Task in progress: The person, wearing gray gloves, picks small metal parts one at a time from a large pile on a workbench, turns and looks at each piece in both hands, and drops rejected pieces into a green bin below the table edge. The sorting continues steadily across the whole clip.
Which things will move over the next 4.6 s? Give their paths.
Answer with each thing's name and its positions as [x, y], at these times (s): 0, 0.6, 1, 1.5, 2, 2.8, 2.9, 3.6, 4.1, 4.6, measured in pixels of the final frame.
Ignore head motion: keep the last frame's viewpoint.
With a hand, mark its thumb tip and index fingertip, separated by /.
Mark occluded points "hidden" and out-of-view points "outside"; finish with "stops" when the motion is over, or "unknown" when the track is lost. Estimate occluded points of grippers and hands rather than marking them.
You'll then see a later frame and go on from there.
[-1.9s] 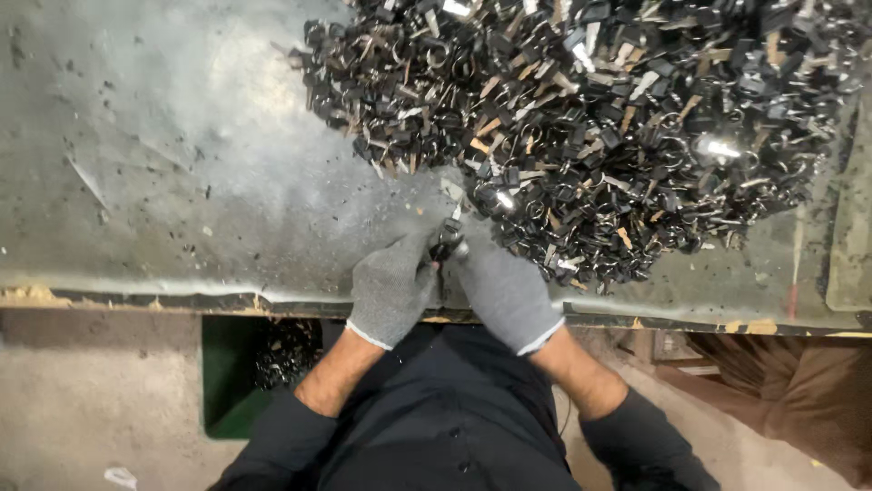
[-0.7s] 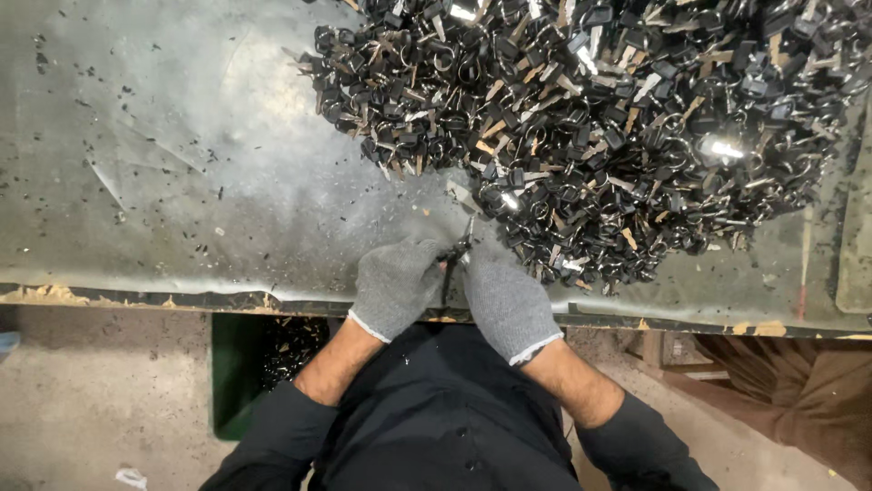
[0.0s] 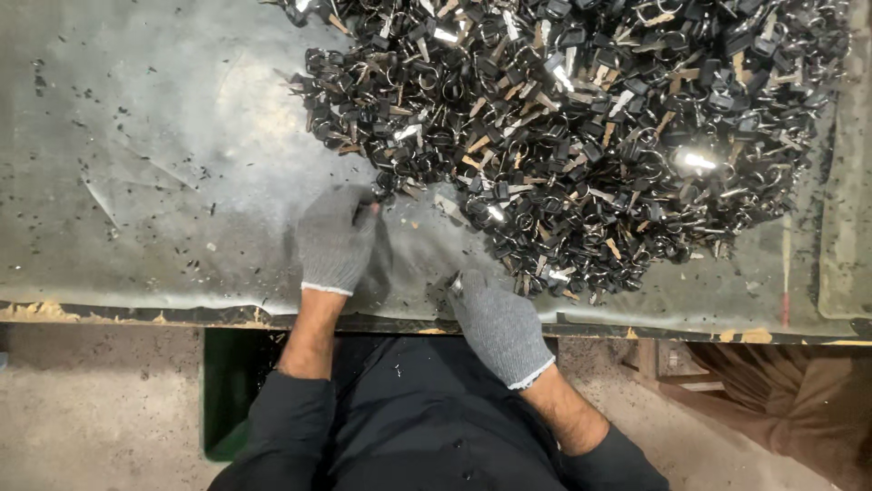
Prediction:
small metal trimming blade: [456, 282] [453, 276] [451, 266] [445, 262] [458, 259] [454, 251] [453, 252] [447, 265] [436, 304] [455, 287]
black-headed keys on a ring: [380, 191] [426, 243] [429, 238] [436, 241] [441, 238] [436, 243] [436, 239] [449, 253] hidden hidden
left hand: [374, 202]/[368, 191] [418, 269]/[427, 238] [421, 265]/[423, 247] [421, 265]/[427, 251] [423, 266]/[432, 248] [424, 268]/[431, 231] [420, 266]/[431, 231] [427, 276]/[419, 276] [440, 262]/[460, 250] [458, 263]/[468, 235]
right hand: [453, 296]/[472, 285] [450, 291]/[460, 264] [445, 280]/[459, 263] [443, 273]/[464, 260] [451, 279]/[469, 267] [454, 265]/[467, 260] [456, 274]/[454, 240] [464, 282]/[471, 277] [443, 314]/[453, 308] [460, 306]/[465, 274]

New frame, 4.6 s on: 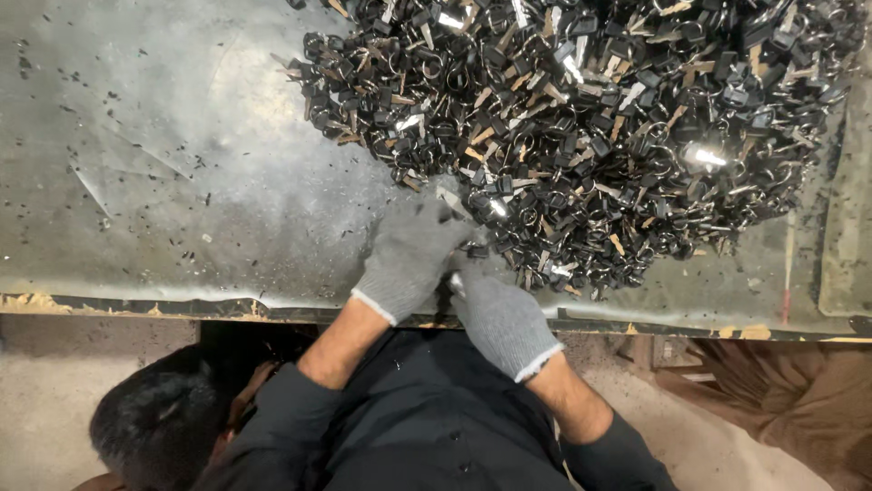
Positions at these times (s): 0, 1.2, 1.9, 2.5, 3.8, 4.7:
small metal trimming blade: [455, 281] [453, 252] [458, 251] [461, 255] [452, 265] [457, 267]
black-headed keys on a ring: [474, 250] [449, 236] [446, 241] [458, 240] hidden hidden
black-headed keys on a ring: [406, 177] [406, 177] [406, 177] [406, 177] [394, 180] [439, 237]
left hand: [459, 258]/[470, 229] [432, 257]/[434, 246] [428, 267]/[436, 245] [439, 251]/[444, 240] [410, 183]/[387, 179] [426, 259]/[432, 232]
right hand: [460, 301]/[466, 268] [468, 264]/[471, 239] [451, 266]/[466, 248] [456, 272]/[472, 247] [450, 282]/[465, 265] [451, 277]/[456, 245]

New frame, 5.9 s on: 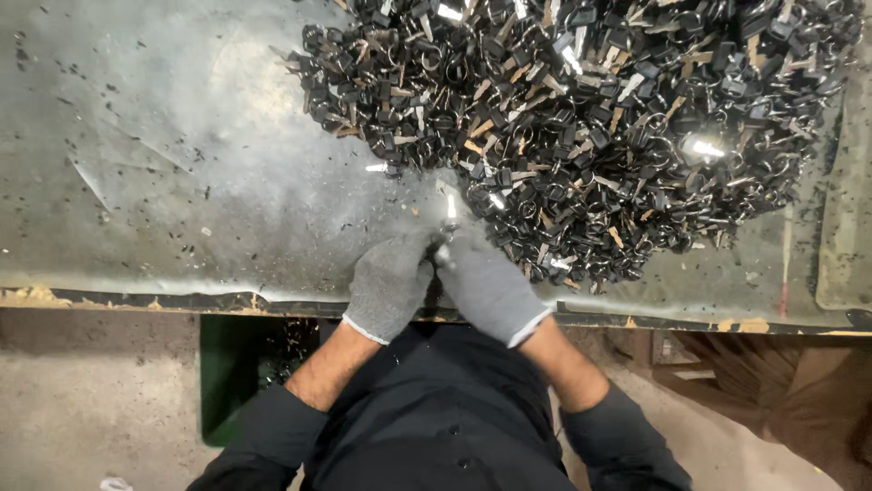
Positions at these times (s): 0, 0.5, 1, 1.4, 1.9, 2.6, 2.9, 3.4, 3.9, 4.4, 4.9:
small metal trimming blade: [443, 254] [445, 262] [464, 257] [466, 254] [443, 253] [444, 256] [445, 257] [444, 285] [451, 256] [446, 266] [449, 269]
black-headed keys on a ring: [447, 229] [447, 244] [439, 236] [442, 236] [437, 230] [440, 231] [442, 233] [445, 228] [447, 250] [440, 235] [445, 255]
left hand: [425, 259]/[433, 236] [427, 268]/[424, 264] [444, 281]/[433, 272] [432, 243]/[432, 221] [423, 254]/[422, 240] [424, 260]/[432, 240] [430, 265]/[430, 245] [436, 259]/[430, 237] [429, 265]/[431, 255] [426, 267]/[435, 241] [432, 269]/[423, 272]
right hand: [436, 270]/[449, 256] [466, 273]/[472, 237] [461, 277]/[460, 262] [468, 275]/[482, 267] [442, 272]/[458, 248] [459, 275]/[463, 243] [461, 274]/[463, 261] [449, 300]/[468, 293] [466, 278]/[471, 242] [441, 280]/[448, 260] [462, 280]/[472, 265]

